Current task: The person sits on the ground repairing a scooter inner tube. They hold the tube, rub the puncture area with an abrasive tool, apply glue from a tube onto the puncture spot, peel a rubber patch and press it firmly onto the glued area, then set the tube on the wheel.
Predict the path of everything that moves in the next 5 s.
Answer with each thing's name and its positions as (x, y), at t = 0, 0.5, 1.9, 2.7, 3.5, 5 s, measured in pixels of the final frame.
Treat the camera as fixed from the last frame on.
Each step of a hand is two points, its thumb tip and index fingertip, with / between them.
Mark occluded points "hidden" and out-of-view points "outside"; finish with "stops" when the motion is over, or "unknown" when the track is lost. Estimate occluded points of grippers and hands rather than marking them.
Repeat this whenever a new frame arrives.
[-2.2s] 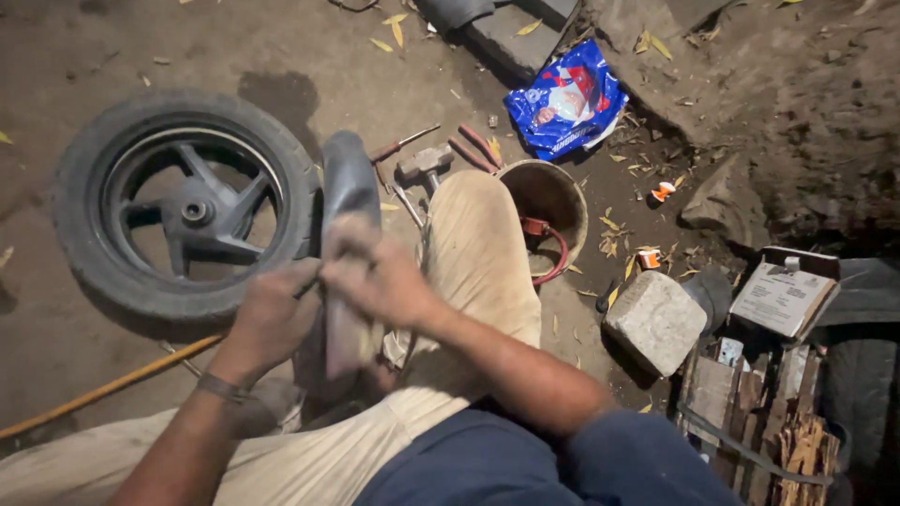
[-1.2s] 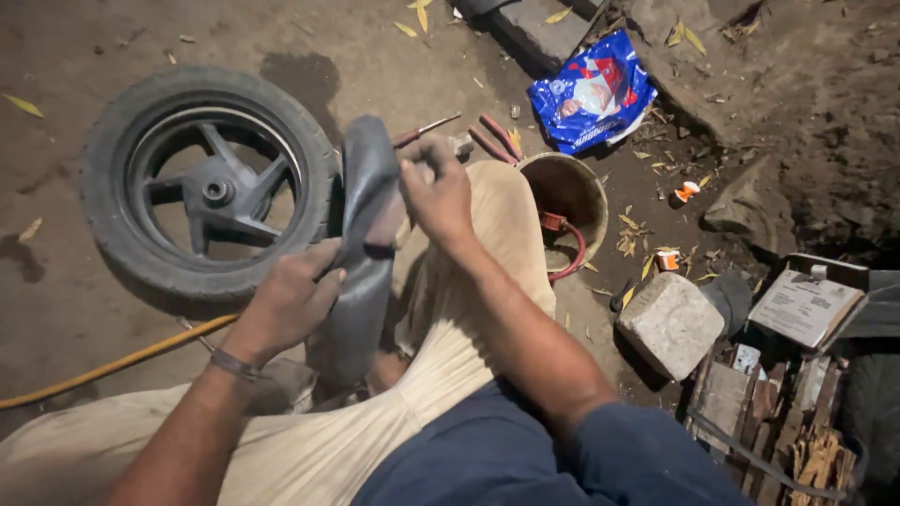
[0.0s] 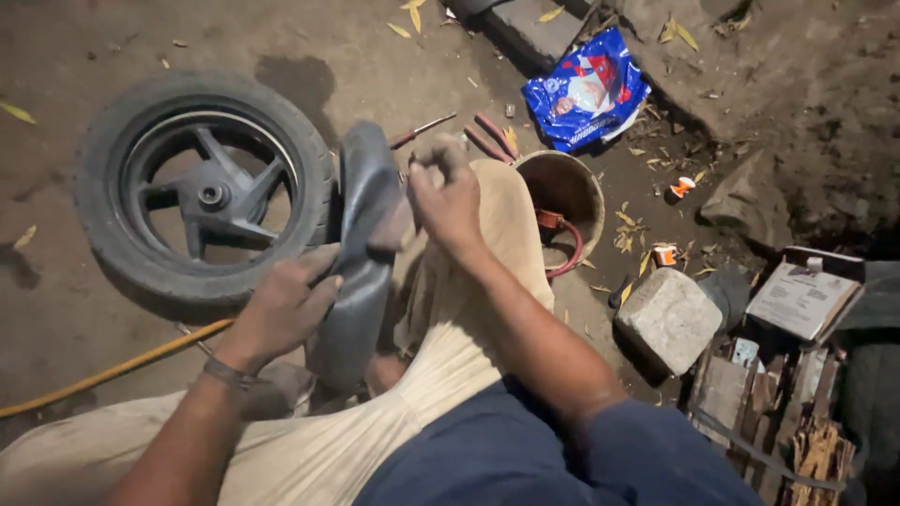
grey rubber inner tube: (360, 253) (354, 232) (346, 244) stops
reddish abrasive block: (401, 219) (376, 295) (365, 300) (362, 283) (376, 246) (369, 261)
left hand: (337, 281)/(346, 250) (341, 275)/(350, 239) (339, 277)/(338, 260) (336, 273)/(339, 250) (339, 279)/(344, 260) (340, 274)/(330, 268)
right hand: (410, 184)/(414, 179) (357, 223)/(362, 198) (359, 231)/(369, 215) (360, 222)/(370, 212) (376, 191)/(386, 178) (366, 210)/(376, 196)

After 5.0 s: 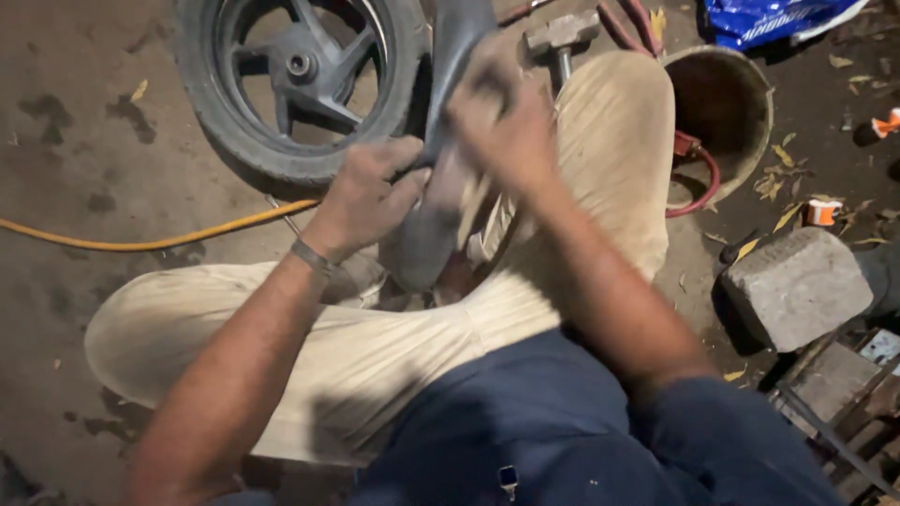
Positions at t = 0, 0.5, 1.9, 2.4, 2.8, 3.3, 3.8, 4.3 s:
grey rubber inner tube: (436, 141) (444, 141) (438, 141) (451, 146) (456, 147) (446, 145) (442, 147) (438, 148)
reddish abrasive block: (458, 166) (496, 108) (455, 171) (495, 110) (509, 101) (478, 175) (462, 184) (465, 176)
left hand: (425, 177)/(415, 168) (425, 173)/(419, 164) (427, 176)/(444, 141) (429, 182)/(439, 134) (433, 183)/(443, 132) (427, 189)/(445, 132) (429, 186)/(455, 142) (414, 187)/(434, 147)
right hand: (464, 102)/(479, 86) (506, 54)/(521, 49) (465, 95)/(476, 84) (510, 57)/(518, 42) (524, 49)/(540, 41) (482, 96)/(496, 82) (471, 114)/(481, 92) (484, 121)/(497, 104)

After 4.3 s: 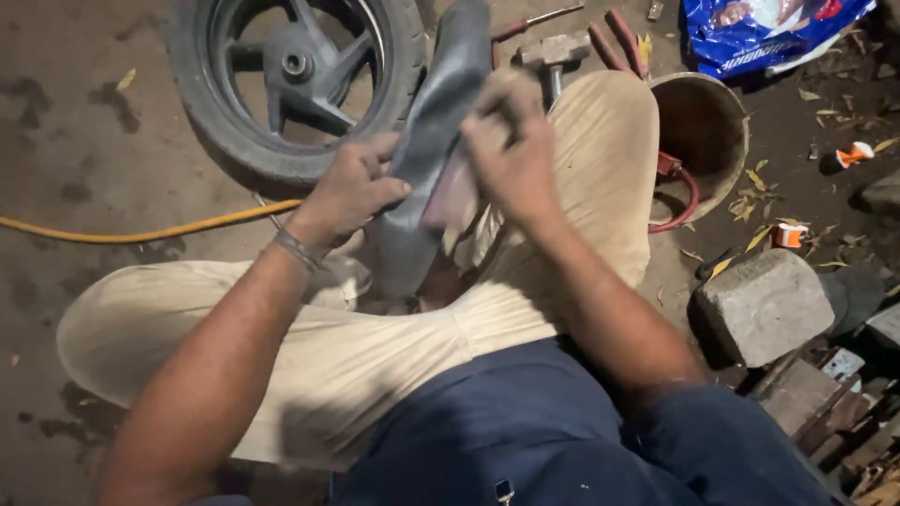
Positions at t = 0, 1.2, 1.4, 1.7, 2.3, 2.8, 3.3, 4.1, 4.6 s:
grey rubber inner tube: (430, 155) (450, 156) (464, 178) (475, 182) stops
red and yellow glue tube: hidden hidden hidden hidden outside (427, 115) (412, 129) (400, 111) (356, 140)
small black glue cap: hidden hidden hidden hidden hidden (473, 99) (434, 108) (418, 87) hidden
left hand: (406, 191)/(427, 153) (425, 179)/(424, 140) (426, 168)/(427, 147) (392, 151)/(396, 126) (396, 124)/(377, 60) (400, 134)/(410, 99) (436, 161)/(419, 137) (420, 141)/(416, 102) (388, 164)/(388, 126)
right hand: (477, 131)/(490, 115) (654, 148)/(668, 137) (703, 23)/(720, 8) outside outside (462, 58)/(467, 100) (422, 83)/(426, 93) (435, 82)/(421, 71) (463, 87)/(460, 69)

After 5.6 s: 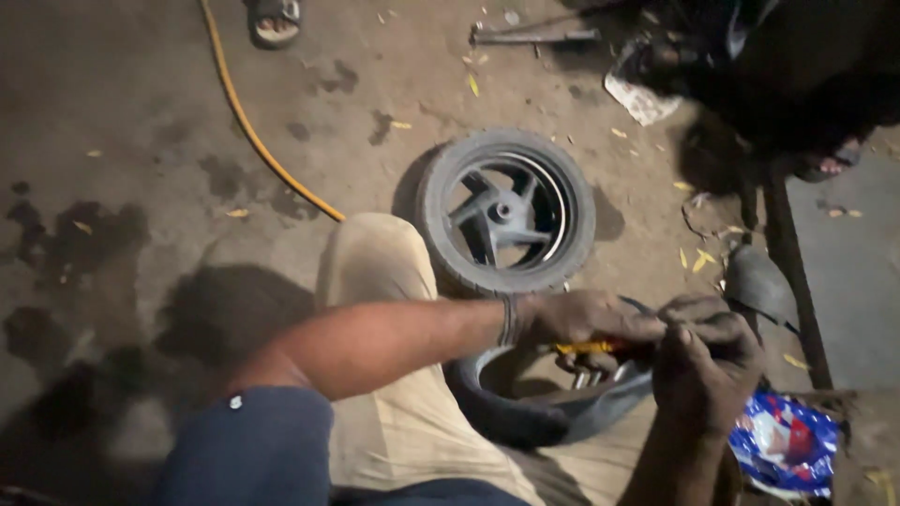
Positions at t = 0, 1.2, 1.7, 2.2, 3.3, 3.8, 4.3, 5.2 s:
grey rubber inner tube: (541, 387) (541, 387) (541, 387) (564, 376) (549, 368) (548, 370) (551, 368) (545, 359)
red and yellow glue tube: (588, 346) (604, 352) (735, 439) (718, 477) (644, 363) (636, 376) (671, 347) (558, 315)
left hand: (629, 375)/(673, 344) (603, 375)/(664, 371) (597, 370)/(629, 336) (601, 389)/(650, 381) (563, 353)/(605, 330) (562, 357)/(606, 334) (584, 364)/(606, 348) (564, 355)/(600, 338)
right hand: (677, 328)/(687, 337) (633, 356)/(603, 337) (747, 445)/(717, 436) (723, 474)/(697, 464) (622, 343)/(634, 351) (612, 356)/(624, 365) (642, 362)/(671, 339) (571, 397)/(631, 372)

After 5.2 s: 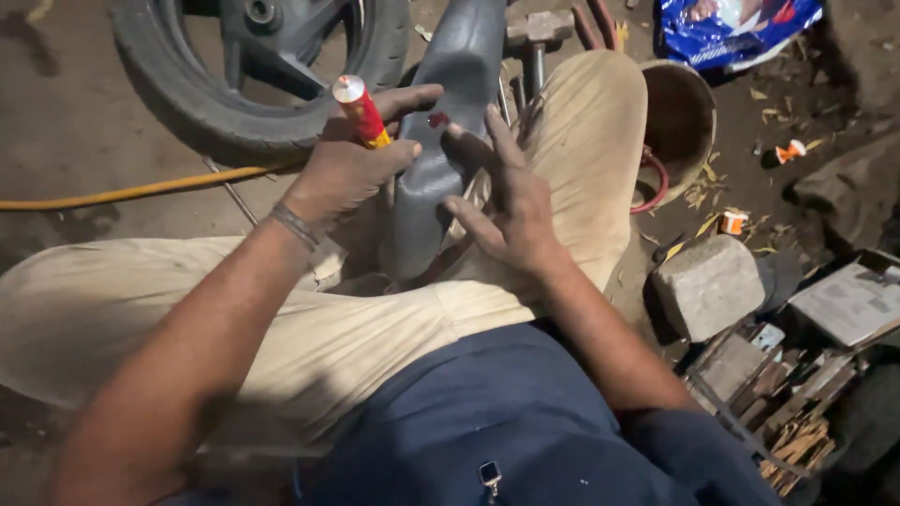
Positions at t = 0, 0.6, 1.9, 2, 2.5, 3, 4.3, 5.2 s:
grey rubber inner tube: (442, 138) (448, 147) (443, 126) (439, 129) (438, 126) (439, 126) (452, 133) (440, 116)
red and yellow glue tube: (364, 115) (371, 125) (367, 115) (364, 117) (364, 114) (365, 114) (412, 132) (420, 136)
left hand: (411, 153)/(434, 94) (415, 173)/(436, 98) (405, 166)/(428, 92) (401, 165)/(426, 92) (398, 163)/(418, 89) (398, 162)/(421, 87) (406, 172)/(435, 95) (405, 163)/(431, 89)
right hand: (452, 194)/(489, 110) (446, 208)/(484, 107) (440, 206)/(445, 118) (445, 196)/(457, 109) (447, 194)/(453, 114) (448, 195)/(459, 116) (529, 147)/(520, 131) (469, 123)/(465, 106)

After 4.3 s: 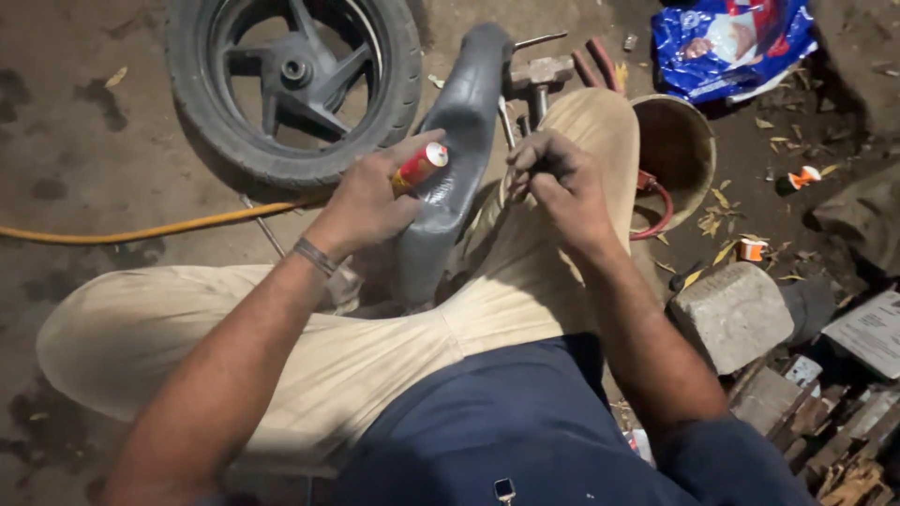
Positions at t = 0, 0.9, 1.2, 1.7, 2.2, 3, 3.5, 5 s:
grey rubber inner tube: (456, 166) (442, 151) (439, 150) (441, 150) (440, 158) (439, 155) (444, 160) (447, 148)
red and yellow glue tube: (418, 166) (434, 168) (440, 166) (430, 171) (433, 178) (437, 176) (424, 181) (579, 204)
left hand: (413, 201)/(438, 132) (412, 194)/(435, 128) (413, 191)/(434, 122) (407, 193)/(431, 126) (403, 198)/(435, 132) (404, 196)/(429, 130) (407, 206)/(431, 135) (407, 177)/(401, 124)
right hand: (527, 177)/(517, 162) (467, 156)/(463, 141) (476, 149)/(487, 138) (472, 160)/(468, 140) (464, 174)/(463, 155) (450, 144)/(463, 152) (444, 159)/(458, 155) (580, 168)/(618, 143)

